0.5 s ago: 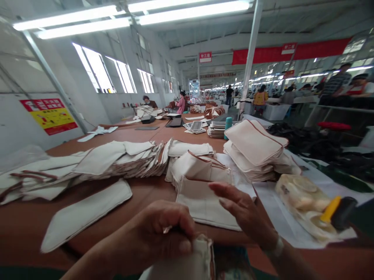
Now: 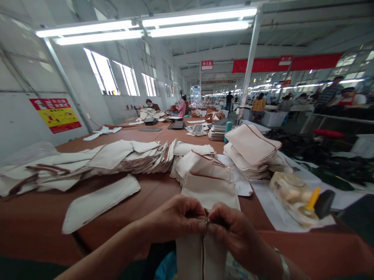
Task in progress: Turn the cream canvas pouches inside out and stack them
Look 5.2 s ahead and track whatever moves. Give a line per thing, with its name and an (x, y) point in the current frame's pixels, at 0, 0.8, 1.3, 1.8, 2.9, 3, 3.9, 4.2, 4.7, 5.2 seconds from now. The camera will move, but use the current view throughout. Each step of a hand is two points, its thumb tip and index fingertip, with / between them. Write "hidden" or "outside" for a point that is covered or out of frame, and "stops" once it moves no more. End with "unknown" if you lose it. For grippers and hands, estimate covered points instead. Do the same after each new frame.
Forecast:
cream canvas pouch with brown trim: (201, 253) (201, 254) (209, 231) (212, 227) (213, 234) (212, 233) (212, 231) (213, 233) (215, 236) (207, 226)
left hand: (209, 229)/(207, 226) (202, 223)/(201, 231) (210, 209)/(205, 214) (214, 210)/(207, 213) (214, 214)/(209, 221) (215, 213)/(209, 220) (211, 208)/(209, 217) (211, 220)/(210, 219) (219, 218)/(211, 225) (215, 216)/(204, 219)
right hand: (211, 226)/(214, 229) (206, 215)/(207, 225) (209, 208)/(212, 212) (217, 209)/(214, 211) (219, 212)/(222, 222) (218, 209)/(217, 217) (218, 210)/(223, 222) (217, 211)/(223, 222) (218, 209)/(224, 221) (219, 202)/(220, 215)

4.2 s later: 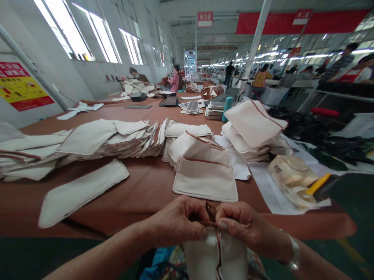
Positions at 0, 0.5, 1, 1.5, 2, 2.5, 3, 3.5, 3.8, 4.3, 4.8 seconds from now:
cream canvas pouch with brown trim: (214, 255) (217, 262) (207, 258) (189, 261) (209, 262) (214, 259) (217, 254) (219, 257) (219, 259) (221, 265) (222, 270)
left hand: (211, 239)/(209, 234) (223, 234)/(210, 241) (219, 242)/(201, 238) (204, 242)/(196, 235) (208, 245)/(207, 235) (217, 230)/(214, 230) (215, 221)/(213, 230) (219, 234)/(216, 235) (224, 225)/(216, 232) (223, 236)/(218, 242) (224, 242)/(218, 247)
right hand: (219, 223)/(226, 234) (222, 225)/(228, 236) (227, 226)/(225, 233) (217, 255)/(210, 233) (217, 231)/(222, 231) (220, 216)/(221, 225) (216, 219)/(220, 226) (223, 226)/(220, 231) (229, 233)/(224, 240) (231, 219)/(233, 242) (243, 252)/(240, 253)

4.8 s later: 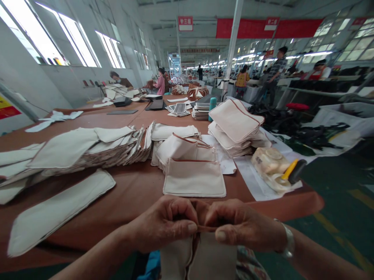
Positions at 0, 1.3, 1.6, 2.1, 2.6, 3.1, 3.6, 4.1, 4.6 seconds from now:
cream canvas pouch with brown trim: (199, 256) (196, 250) (202, 248) (203, 251) (205, 260) (203, 259) (203, 258) (204, 266) (206, 239)
left hand: (200, 230)/(196, 237) (197, 204)/(198, 229) (195, 222)/(196, 220) (194, 222)/(194, 226) (193, 222)/(196, 225) (197, 224)/(201, 229) (201, 232)/(195, 233) (210, 236)/(192, 243) (201, 215)/(190, 228)
right hand: (216, 236)/(216, 239) (208, 220)/(214, 228) (206, 216)/(207, 225) (200, 229)/(202, 227) (209, 237)/(208, 241) (210, 234)/(214, 236) (206, 231)/(221, 241) (213, 237)/(210, 244) (215, 209)/(214, 211)

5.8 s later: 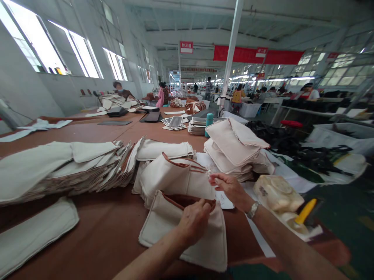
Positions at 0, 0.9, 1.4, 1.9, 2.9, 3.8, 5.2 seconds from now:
cream canvas pouch with brown trim: (184, 231) outside outside outside outside outside outside
left hand: (210, 213)/(211, 213) outside outside unknown
right hand: (213, 180)/(209, 179) outside outside outside outside outside outside

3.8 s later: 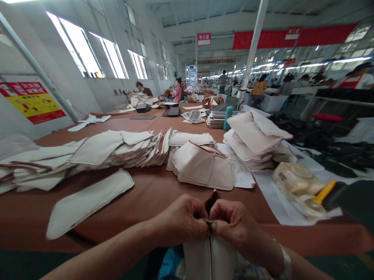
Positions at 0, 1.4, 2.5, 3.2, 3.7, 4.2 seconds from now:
cream canvas pouch with brown trim: (210, 255) (212, 270) (202, 265) (203, 271) (204, 275) (202, 276)
left hand: (209, 229)/(205, 233) (213, 243)/(209, 249) (213, 233)/(207, 241) (204, 251)/(205, 255) (199, 250)/(200, 256) (199, 247)/(200, 251)
right hand: (214, 227)/(215, 228) (222, 221)/(228, 246) (220, 238)/(210, 227) (236, 247)/(231, 254) (217, 240)/(228, 252) (228, 258)/(228, 260)

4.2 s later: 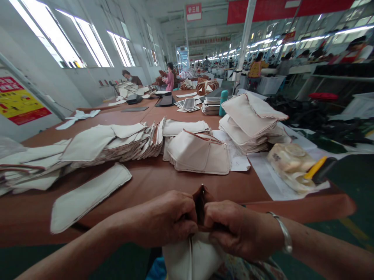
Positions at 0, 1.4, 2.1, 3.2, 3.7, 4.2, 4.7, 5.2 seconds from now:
cream canvas pouch with brown trim: (193, 255) (210, 246) (217, 249) (194, 245) (201, 243) (208, 242) (207, 248) (213, 247)
left hand: (190, 230)/(191, 234) (208, 217)/(191, 232) (212, 234)/(193, 232) (203, 237)/(196, 223) (208, 216)/(199, 227) (209, 219)/(203, 221) (213, 214)/(208, 223) (213, 219)/(206, 229)
right hand: (219, 236)/(219, 238) (221, 224)/(227, 230) (222, 217)/(237, 226) (210, 220)/(202, 215) (205, 222)/(211, 218) (206, 211)/(211, 215) (220, 230)/(208, 230) (220, 210)/(230, 229)

